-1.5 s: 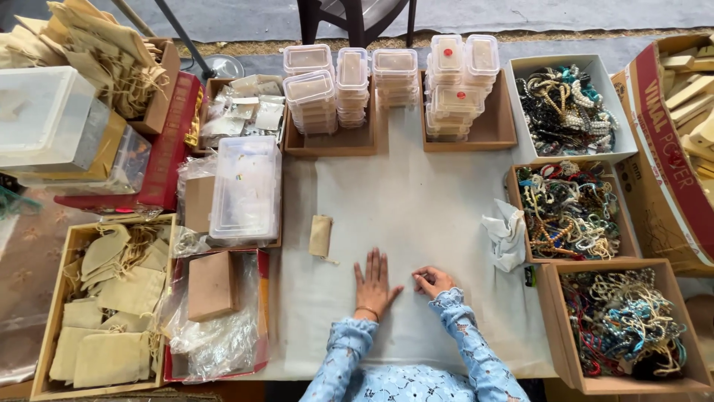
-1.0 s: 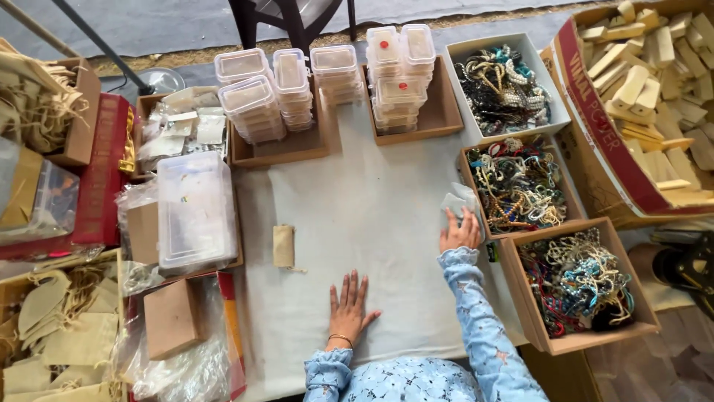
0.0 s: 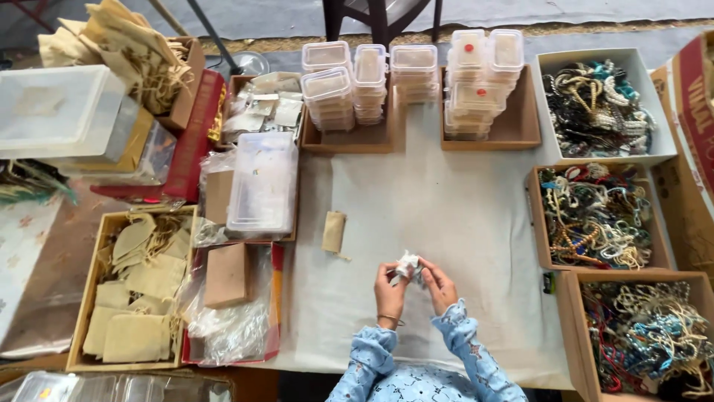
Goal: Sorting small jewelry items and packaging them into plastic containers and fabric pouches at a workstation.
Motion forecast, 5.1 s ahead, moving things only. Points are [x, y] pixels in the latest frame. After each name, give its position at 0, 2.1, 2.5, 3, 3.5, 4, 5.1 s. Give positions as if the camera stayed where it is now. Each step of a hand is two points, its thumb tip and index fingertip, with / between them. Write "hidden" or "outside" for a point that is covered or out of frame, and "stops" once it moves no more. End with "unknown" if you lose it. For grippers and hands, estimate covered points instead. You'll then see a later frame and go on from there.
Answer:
white wiping cloth: [407, 267] hidden [449, 251] [439, 269] [448, 280] [423, 265] [427, 256]
small clear hinged plastic box: hidden hidden outside [101, 338] [415, 258] [413, 247] [419, 241]
left hand: [411, 271]/[401, 265] outside outside [111, 380]/[81, 392] [383, 249]/[385, 251] [375, 229]/[360, 209] [408, 276]/[398, 244]

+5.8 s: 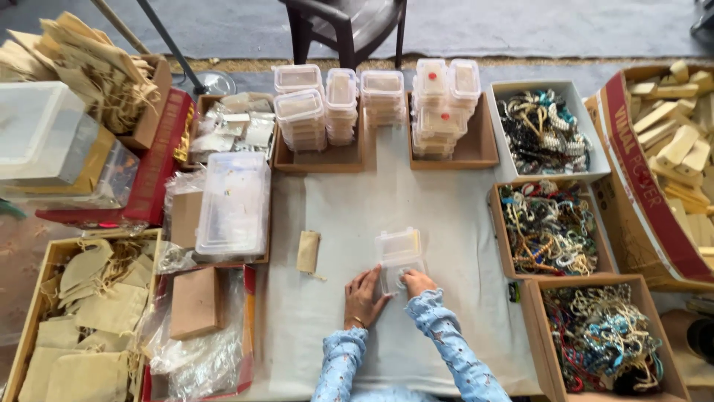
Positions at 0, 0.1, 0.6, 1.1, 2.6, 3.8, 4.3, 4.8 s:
white wiping cloth: [404, 277] [407, 267] [396, 277] [393, 277] [398, 275] [384, 282] [380, 279] [381, 277]
right hand: [408, 283]/[401, 277] [411, 275]/[404, 270] [401, 282]/[393, 275] [402, 281]/[395, 276] [401, 276]/[398, 270] [395, 290]/[386, 280] [386, 289]/[379, 281] [389, 284]/[381, 278]

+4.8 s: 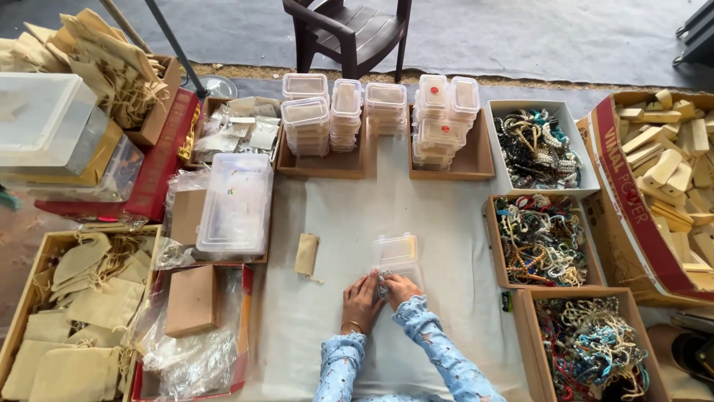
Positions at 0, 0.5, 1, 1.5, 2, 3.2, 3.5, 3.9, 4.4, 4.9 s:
white wiping cloth: [383, 283] [380, 287] [397, 288] [402, 280] [407, 279] [391, 285] [392, 279] [401, 279] [405, 288] [392, 291]
right hand: [391, 290]/[383, 284] [387, 296]/[380, 287] [402, 292]/[395, 285] [407, 287]/[398, 278] [409, 286]/[402, 280] [398, 287]/[390, 280] [399, 287]/[389, 280] [409, 286]/[400, 278] [408, 292]/[404, 286] [401, 294]/[392, 290]

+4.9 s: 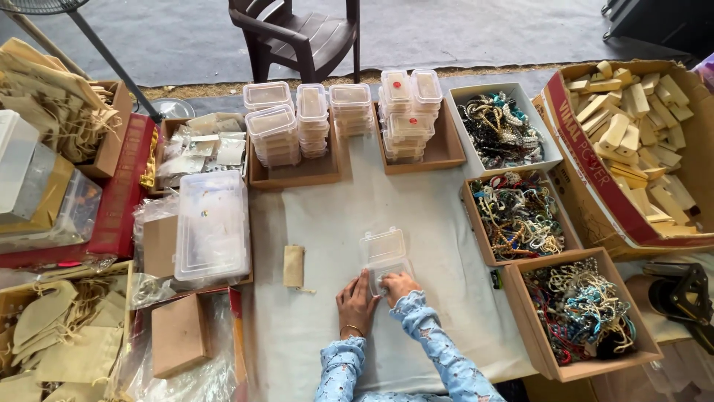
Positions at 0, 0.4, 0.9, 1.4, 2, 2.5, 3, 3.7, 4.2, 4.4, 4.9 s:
white wiping cloth: [383, 287] [391, 273] [376, 284] [374, 289] [398, 272] [378, 280] [472, 252] [477, 268] stops
left hand: [380, 296]/[364, 269] [380, 296]/[365, 269] [376, 295]/[363, 268] [377, 298]/[363, 269] [378, 295]/[363, 268] [374, 298]/[365, 269] [380, 296]/[365, 269] [360, 291]/[353, 277] [294, 271]/[285, 260] [294, 270]/[283, 259] [302, 270]/[294, 261]
right hand: [391, 289]/[382, 285] [396, 276]/[386, 274] [379, 279]/[375, 276] [382, 292]/[372, 286] [395, 280]/[395, 272] [377, 281]/[382, 269] [459, 267]/[459, 251] [402, 293]/[401, 275] stops

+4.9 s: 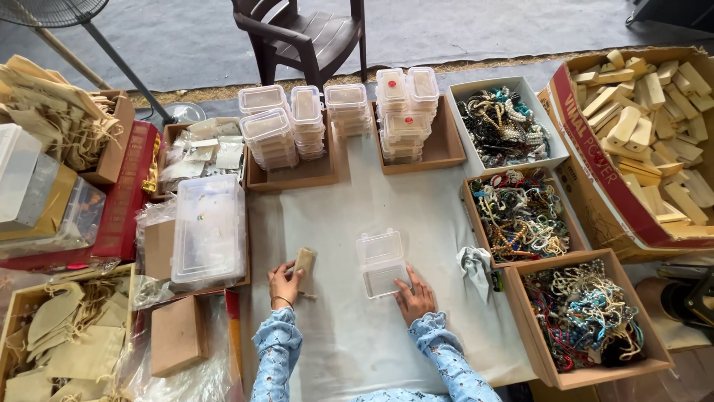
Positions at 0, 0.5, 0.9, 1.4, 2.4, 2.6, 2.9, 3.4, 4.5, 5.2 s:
folded beige drawstring pouch: [303, 269] [342, 267] [385, 270] [391, 280] [384, 282] stops
left hand: [300, 270]/[293, 260] [338, 269]/[334, 255] [380, 274]/[381, 260] [385, 279]/[388, 271] [373, 301]/[364, 295] [368, 299]/[362, 294] [368, 285]/[362, 281] [369, 284]/[367, 268] [364, 281]/[357, 275] [363, 282]/[360, 275]
right hand: [396, 294]/[395, 278] [397, 293]/[398, 273] [396, 293]/[411, 266] [396, 292]/[403, 268] [396, 294]/[401, 271] [395, 294]/[400, 270] [395, 295]/[401, 271] [396, 295]/[402, 272] [399, 276]/[403, 270] [401, 277]/[402, 252]

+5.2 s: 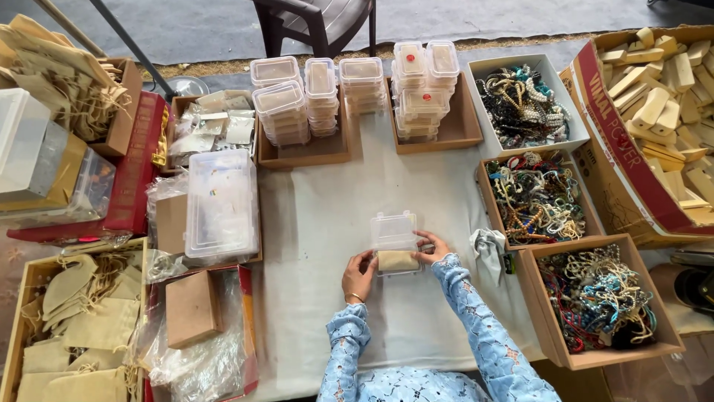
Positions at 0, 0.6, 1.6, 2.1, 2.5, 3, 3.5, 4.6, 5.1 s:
white wiping cloth: [489, 251] [489, 251] [489, 251] [489, 251] [489, 251] [489, 251] [489, 251] [446, 264] [418, 240]
folded beige drawstring pouch: [397, 261] [398, 261] [394, 260] [391, 248] stops
left hand: [376, 259]/[372, 253] [380, 265]/[372, 254] [379, 262]/[370, 251] [377, 253]/[365, 234] [386, 263]/[373, 237] stops
right hand: [412, 255]/[414, 231] [416, 253]/[416, 241] [414, 259]/[412, 244] [410, 244]/[410, 232] [409, 242]/[407, 230] [409, 242]/[406, 230] [409, 243]/[408, 230] [443, 271]/[437, 248] [413, 255]/[412, 242]

